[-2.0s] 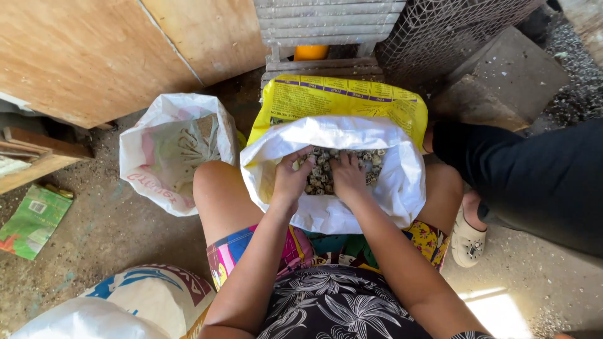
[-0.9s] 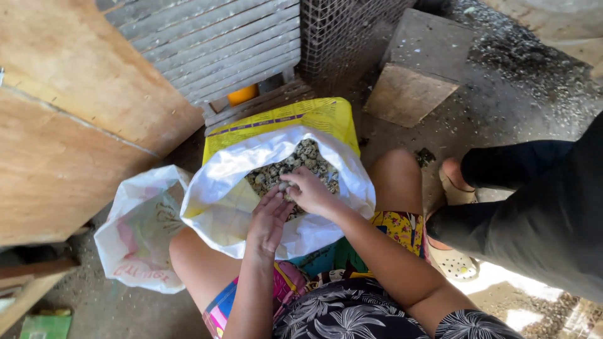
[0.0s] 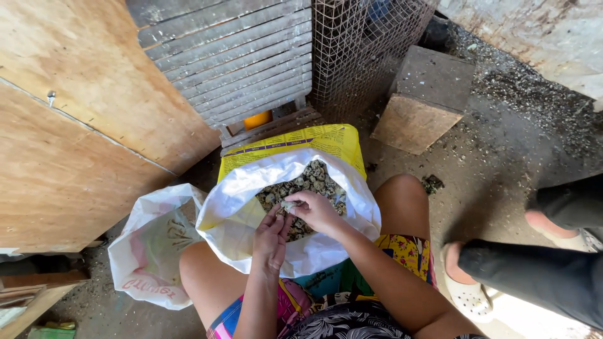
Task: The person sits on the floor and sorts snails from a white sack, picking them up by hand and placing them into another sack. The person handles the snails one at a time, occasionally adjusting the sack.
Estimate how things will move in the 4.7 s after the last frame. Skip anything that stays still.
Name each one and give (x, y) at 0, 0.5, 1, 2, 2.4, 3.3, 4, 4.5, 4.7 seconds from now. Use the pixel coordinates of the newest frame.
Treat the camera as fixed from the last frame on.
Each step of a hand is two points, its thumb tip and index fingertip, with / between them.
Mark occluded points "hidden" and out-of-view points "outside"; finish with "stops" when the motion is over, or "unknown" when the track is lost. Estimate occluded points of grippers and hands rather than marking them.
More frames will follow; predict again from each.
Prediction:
left hand: (279, 216)/(278, 205) (281, 211)/(283, 205) (282, 211)/(283, 208) (290, 215)/(280, 202) (286, 214)/(279, 203) (283, 213)/(284, 211) (287, 236)/(282, 201) (294, 227)/(284, 203) (293, 212)/(272, 199)
right hand: (291, 207)/(286, 197) (291, 207)/(286, 197) (289, 208)/(288, 198) (292, 207)/(283, 196) (290, 213)/(280, 202) (288, 210)/(286, 206) (314, 223)/(299, 201) (299, 218)/(295, 200) (289, 201)/(293, 188)

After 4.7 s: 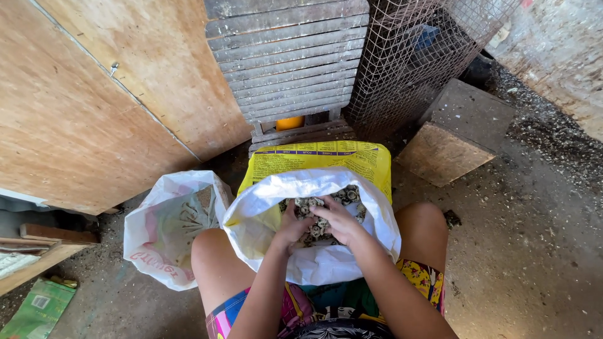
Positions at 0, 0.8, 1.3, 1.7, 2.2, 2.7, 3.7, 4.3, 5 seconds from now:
white and yellow sack of shells: (314, 217) (314, 217) (314, 217) (314, 217) (314, 196) (310, 208) stops
handful of speckled shells: (313, 217) (311, 204) (312, 204) (309, 206) (314, 189) (310, 224) stops
left hand: (311, 218)/(292, 201) (293, 193)/(279, 198) (298, 202)/(296, 193) (303, 207)/(299, 194) (291, 202)/(283, 177) (300, 211)/(312, 212) (310, 222)/(308, 211) (305, 218)/(309, 213) (314, 216)/(310, 212)
right hand: (311, 206)/(316, 194) (324, 196)/(327, 187) (325, 194)/(324, 190) (323, 197)/(320, 195) (341, 184)/(334, 169) (315, 220)/(308, 212) (326, 212)/(315, 206) stops

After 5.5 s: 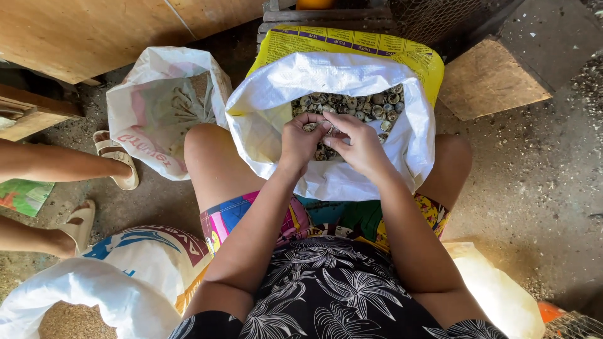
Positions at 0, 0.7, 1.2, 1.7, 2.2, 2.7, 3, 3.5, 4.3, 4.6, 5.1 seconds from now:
handful of speckled shells: (320, 127) (332, 122) (312, 122) (323, 127) (330, 121) (345, 111) (335, 109) (336, 119) (329, 121) (326, 120) (322, 129)
left hand: (329, 123)/(327, 119) (331, 114)/(334, 104) (315, 117)/(315, 108) (318, 120)/(317, 119) (314, 115)/(315, 118) (318, 119)/(328, 113) (322, 122)/(324, 105) (320, 118)/(325, 111) (329, 121)/(325, 110) (324, 121)/(327, 111) (323, 122)/(320, 123)
right hand: (328, 139)/(324, 109) (343, 125)/(333, 102) (326, 143)/(325, 127) (336, 130)/(334, 121) (344, 118)/(339, 114) (374, 100)/(350, 98) (357, 112)/(351, 97) (353, 112)/(349, 104) (337, 121)/(339, 102) (336, 121)/(332, 109) (325, 127)/(326, 127)

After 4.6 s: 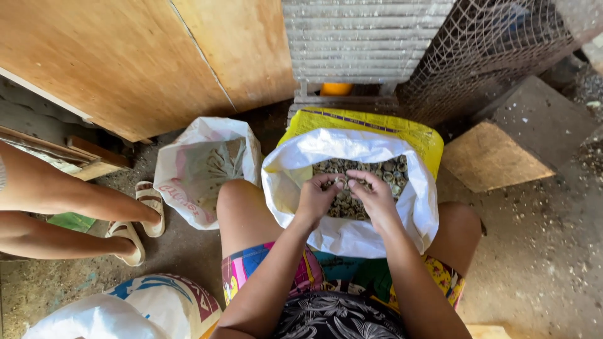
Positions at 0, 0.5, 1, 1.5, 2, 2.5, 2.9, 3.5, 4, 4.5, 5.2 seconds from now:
left hand: (341, 181)/(344, 174) (340, 182)/(337, 183) (340, 185)/(343, 174) (337, 183)/(342, 173) (342, 182)/(344, 169) (344, 184)/(343, 181) (337, 176)/(340, 177) (345, 186)/(342, 180) (344, 178)/(345, 174) (336, 208)/(338, 170) (345, 161)/(348, 172)
right hand: (351, 182)/(348, 172) (342, 186)/(343, 186) (351, 185)/(347, 178) (350, 183)/(346, 175) (346, 185)/(346, 171) (349, 184)/(346, 178) (339, 184)/(342, 170) (347, 182)/(346, 171) (352, 177)/(349, 168) (354, 206)/(347, 172) (361, 159)/(367, 161)

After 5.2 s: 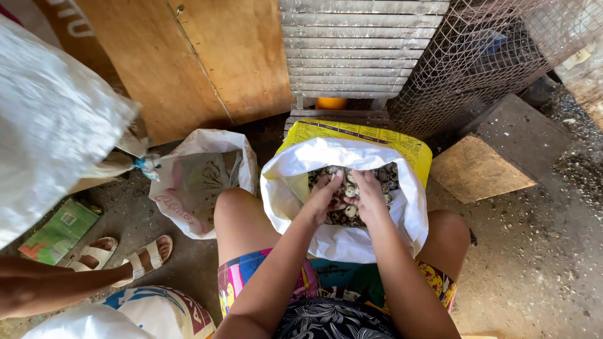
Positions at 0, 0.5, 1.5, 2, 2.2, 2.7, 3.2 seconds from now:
handful of speckled shells: (347, 188) (348, 188) (350, 189) (351, 193) (350, 188) (362, 191) (365, 187)
left hand: (339, 168)/(343, 180) (332, 173)/(334, 177) (331, 170)/(344, 189) (308, 172)/(338, 169) (309, 171)/(339, 168) (323, 175)/(324, 170) (344, 206)/(344, 201)
right hand: (354, 167)/(360, 170) (349, 176)/(350, 172) (364, 168)/(354, 187) (376, 170)/(365, 187) (379, 169)/(363, 181) (377, 168)/(360, 175) (384, 165)/(364, 180)

